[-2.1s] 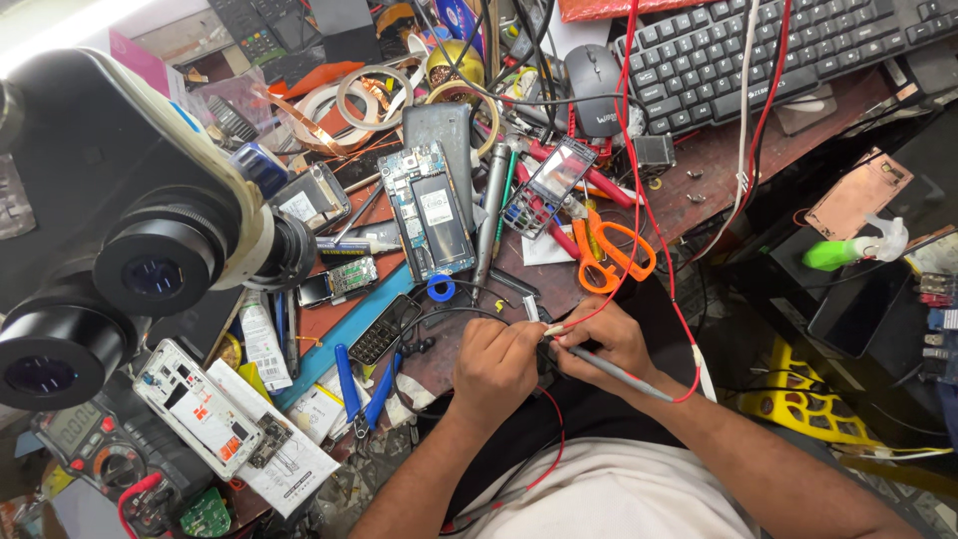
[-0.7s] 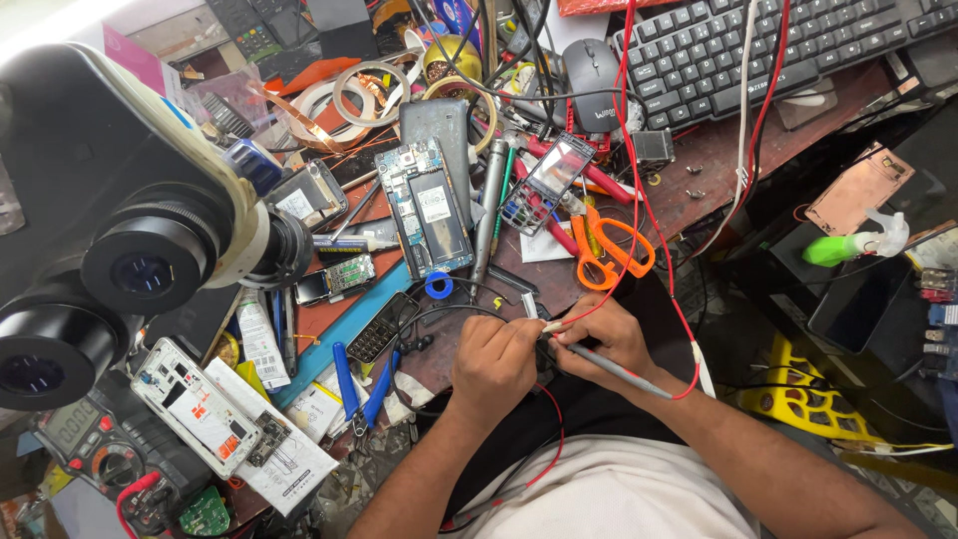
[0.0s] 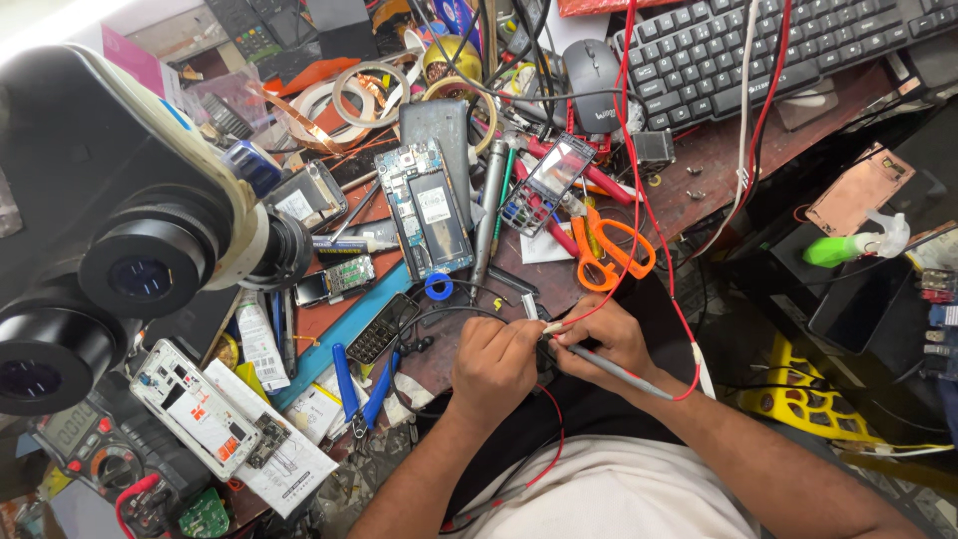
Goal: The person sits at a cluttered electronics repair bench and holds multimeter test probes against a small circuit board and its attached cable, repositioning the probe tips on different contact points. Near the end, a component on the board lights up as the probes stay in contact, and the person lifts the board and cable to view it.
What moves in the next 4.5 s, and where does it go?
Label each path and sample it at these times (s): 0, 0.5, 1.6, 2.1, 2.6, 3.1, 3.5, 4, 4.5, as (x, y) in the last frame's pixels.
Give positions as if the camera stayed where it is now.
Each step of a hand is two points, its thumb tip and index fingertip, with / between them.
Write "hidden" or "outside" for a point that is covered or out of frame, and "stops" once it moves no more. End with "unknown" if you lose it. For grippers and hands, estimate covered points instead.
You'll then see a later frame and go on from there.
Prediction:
right hand: (540, 341)/(553, 334) (540, 340)/(552, 334) (539, 338)/(553, 332) (540, 338)/(553, 332) (536, 340)/(550, 333) (540, 340)/(553, 334) (540, 342)/(555, 335) (558, 345)/(567, 338) (561, 348)/(574, 342)

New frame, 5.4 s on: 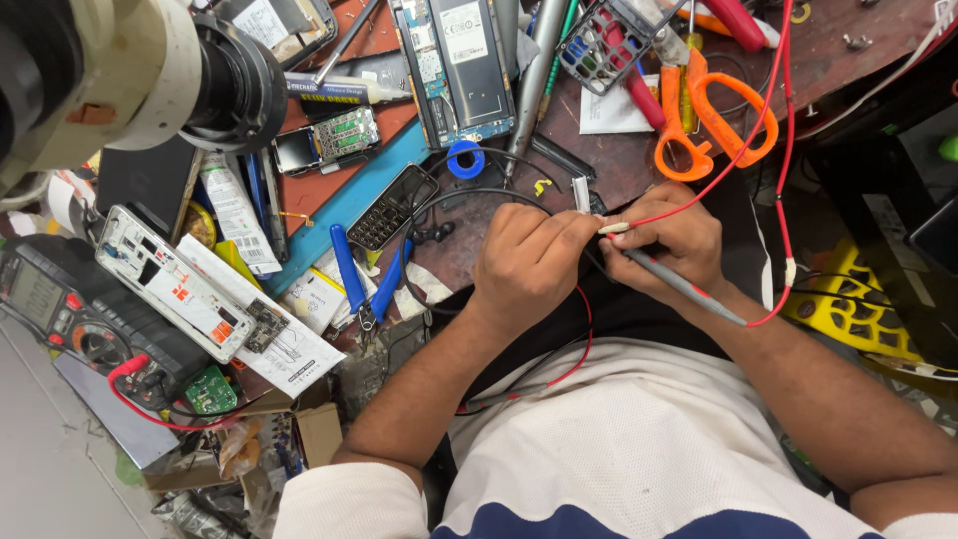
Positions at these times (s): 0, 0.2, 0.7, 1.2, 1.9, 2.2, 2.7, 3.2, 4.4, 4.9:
grey multimeter probe with red lead: (684, 286) (684, 286) (682, 285) (684, 285) (673, 284) (671, 286) (671, 286) (672, 287) (714, 271) (699, 275)
red wire with cream-taped tip: (614, 228) (612, 228) (612, 227) (614, 227) (598, 223) (596, 225) (597, 225) (598, 224) (651, 203) (636, 212)
left hand: (581, 230)/(593, 218) (581, 230)/(592, 218) (580, 230)/(591, 218) (579, 230)/(592, 218) (568, 227)/(584, 218) (567, 228)/(582, 219) (567, 228)/(583, 219) (568, 229)/(584, 218) (601, 220)/(611, 202) (592, 224)/(605, 206)
right hand: (603, 243)/(621, 239) (603, 243)/(621, 239) (602, 242)/(620, 239) (602, 241)/(623, 239) (596, 242)/(615, 241) (592, 247)/(609, 241) (591, 246)/(610, 241) (592, 246)/(610, 241) (632, 227)/(651, 224) (616, 230)/(642, 231)

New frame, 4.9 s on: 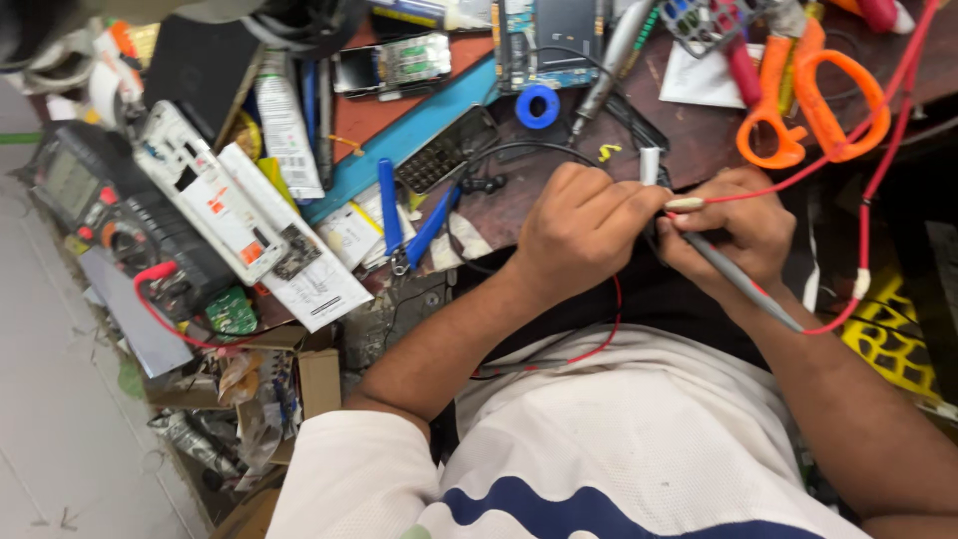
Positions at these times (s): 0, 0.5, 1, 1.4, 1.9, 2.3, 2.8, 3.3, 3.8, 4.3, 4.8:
red wire with cream-taped tip: (686, 204) (671, 209) (667, 212) stops
right hand: (660, 220)/(689, 224) (652, 224)/(675, 225) stops

